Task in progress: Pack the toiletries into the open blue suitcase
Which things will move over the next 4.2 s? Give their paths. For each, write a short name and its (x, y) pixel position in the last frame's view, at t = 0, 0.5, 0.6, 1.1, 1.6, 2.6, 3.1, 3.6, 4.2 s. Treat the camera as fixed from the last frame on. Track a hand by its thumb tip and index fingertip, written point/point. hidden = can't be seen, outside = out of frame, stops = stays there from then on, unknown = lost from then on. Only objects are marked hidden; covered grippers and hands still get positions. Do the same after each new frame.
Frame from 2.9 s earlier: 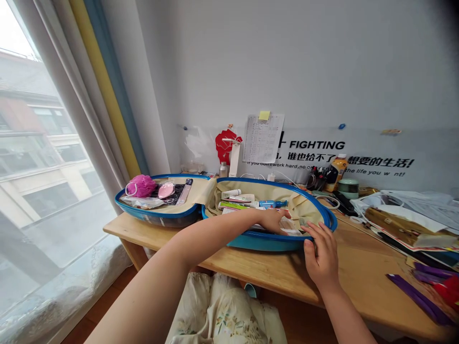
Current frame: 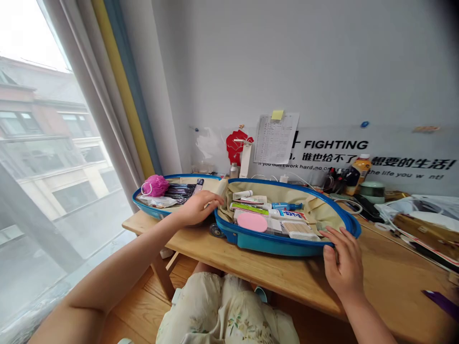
magenta bath pouf: (155, 186) (156, 185) (155, 185) (159, 183) (238, 172) (298, 209) stops
white plastic packet: (158, 202) (158, 202) (158, 202) (158, 202) (158, 202) (158, 202) (165, 190) (167, 185) (260, 192)
left hand: (216, 201)/(221, 204) (159, 188)/(149, 185) (157, 190)/(149, 188) (159, 179)/(156, 180) (228, 163)/(224, 168) (272, 194)/(268, 190) unknown

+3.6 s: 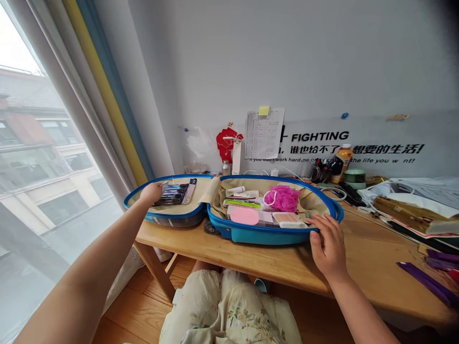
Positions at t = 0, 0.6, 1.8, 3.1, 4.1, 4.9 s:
blue suitcase: (215, 207) (215, 207) (215, 207) (215, 207) (213, 206) (260, 211)
white plastic packet: (159, 186) (249, 186) (307, 199) stops
multipack of dark toothbrushes: (174, 194) (174, 194) (173, 193) (240, 200) (238, 201) (291, 205)
left hand: (167, 183)/(165, 185) (248, 191)/(255, 189) (180, 203)/(179, 196) (225, 196)/(238, 198) (176, 217)/(178, 216) (230, 225)/(234, 226)
right hand: (312, 232)/(305, 220) (313, 232)/(305, 220) (314, 232)/(306, 221) (313, 232)/(306, 220) (309, 232)/(309, 227) (313, 205)/(316, 204)

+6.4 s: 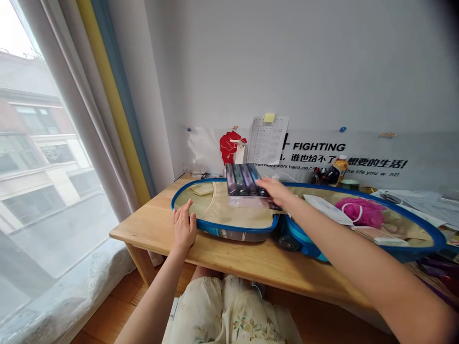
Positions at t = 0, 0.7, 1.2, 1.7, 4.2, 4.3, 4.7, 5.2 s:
white plastic packet: (326, 208) (326, 208) (326, 208) (326, 208) (326, 208) (326, 208) (318, 202) (321, 194)
multipack of dark toothbrushes: (247, 183) (211, 198) (213, 196) (211, 198) (215, 197) stops
left hand: (192, 213)/(191, 201) (189, 213)/(189, 199) (192, 214)/(196, 204) (195, 214)/(201, 206) (224, 215)/(222, 212) (224, 214)/(222, 211) (211, 203)/(212, 203) (201, 216)/(203, 205)
right hand: (248, 182)/(247, 184) (210, 196)/(213, 196) (211, 186)/(211, 182) (209, 193)/(211, 187) outside (410, 224)/(395, 219) (303, 204)/(319, 202) (309, 196)/(322, 187)

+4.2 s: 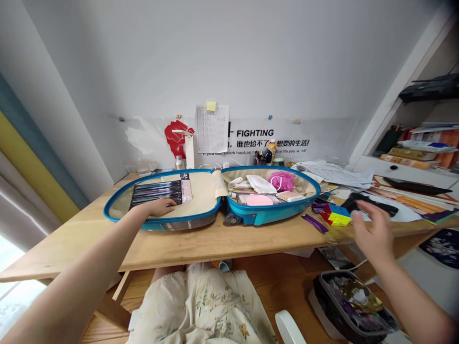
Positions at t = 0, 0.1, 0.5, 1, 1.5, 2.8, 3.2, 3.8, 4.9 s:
magenta bath pouf: (282, 182) (282, 182) (282, 182) (282, 182) (282, 182) (282, 182) (282, 182) (281, 182) (145, 175)
white plastic packet: (260, 184) (260, 184) (254, 179) (256, 172) (147, 201) (144, 209) stops
left hand: (176, 208)/(176, 206) (176, 208)/(176, 205) (155, 199)/(159, 199) (145, 216)/(148, 204) (144, 218)/(127, 202) (156, 204)/(156, 209) (157, 204)/(157, 208) (160, 209)/(161, 209) (151, 223)/(157, 213)
right hand: (354, 209)/(350, 196) (303, 183)/(298, 181) (246, 183)/(258, 178) (249, 175)/(258, 166) (152, 213)/(152, 199) unknown

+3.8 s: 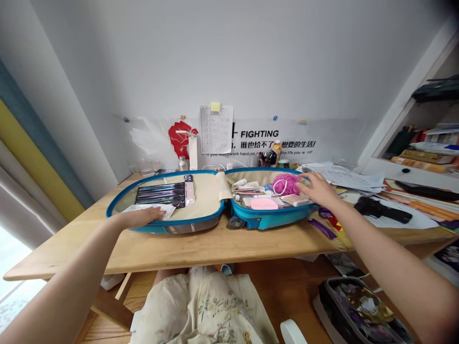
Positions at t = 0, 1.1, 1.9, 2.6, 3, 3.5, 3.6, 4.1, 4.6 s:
pink oval brush: (264, 204) (264, 204) (264, 204) (265, 202) (198, 192) (180, 209) (186, 207) stops
magenta bath pouf: (286, 184) (149, 176) (135, 194) stops
pack of cotton swabs: (296, 200) (296, 200) (296, 200) (296, 200) (296, 200) (296, 200) (296, 200) (297, 199) (241, 171)
left hand: (163, 211)/(164, 210) (154, 225)/(160, 215) stops
right hand: (298, 183)/(299, 177) (159, 176)/(155, 170) (216, 170)/(212, 168) (267, 208)/(258, 196) (200, 202)/(197, 186) (175, 212)/(182, 211) (191, 192)/(194, 192) (278, 195)/(286, 191) (238, 179)/(238, 168)

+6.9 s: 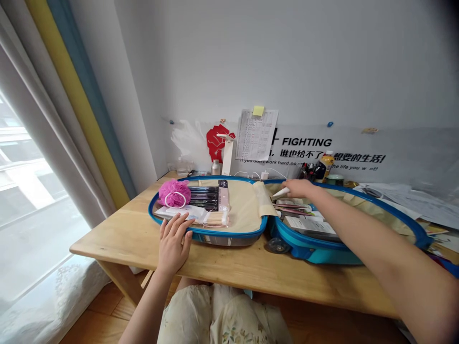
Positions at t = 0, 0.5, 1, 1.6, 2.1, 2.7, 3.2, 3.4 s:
small white tube: (280, 193) (219, 185) (201, 203) stops
small white and green tube: (291, 202) (291, 202) (291, 202) (290, 202) (288, 202) (212, 189) stops
right hand: (287, 196)/(284, 191) (225, 187)/(229, 188) (208, 207)/(206, 201) unknown

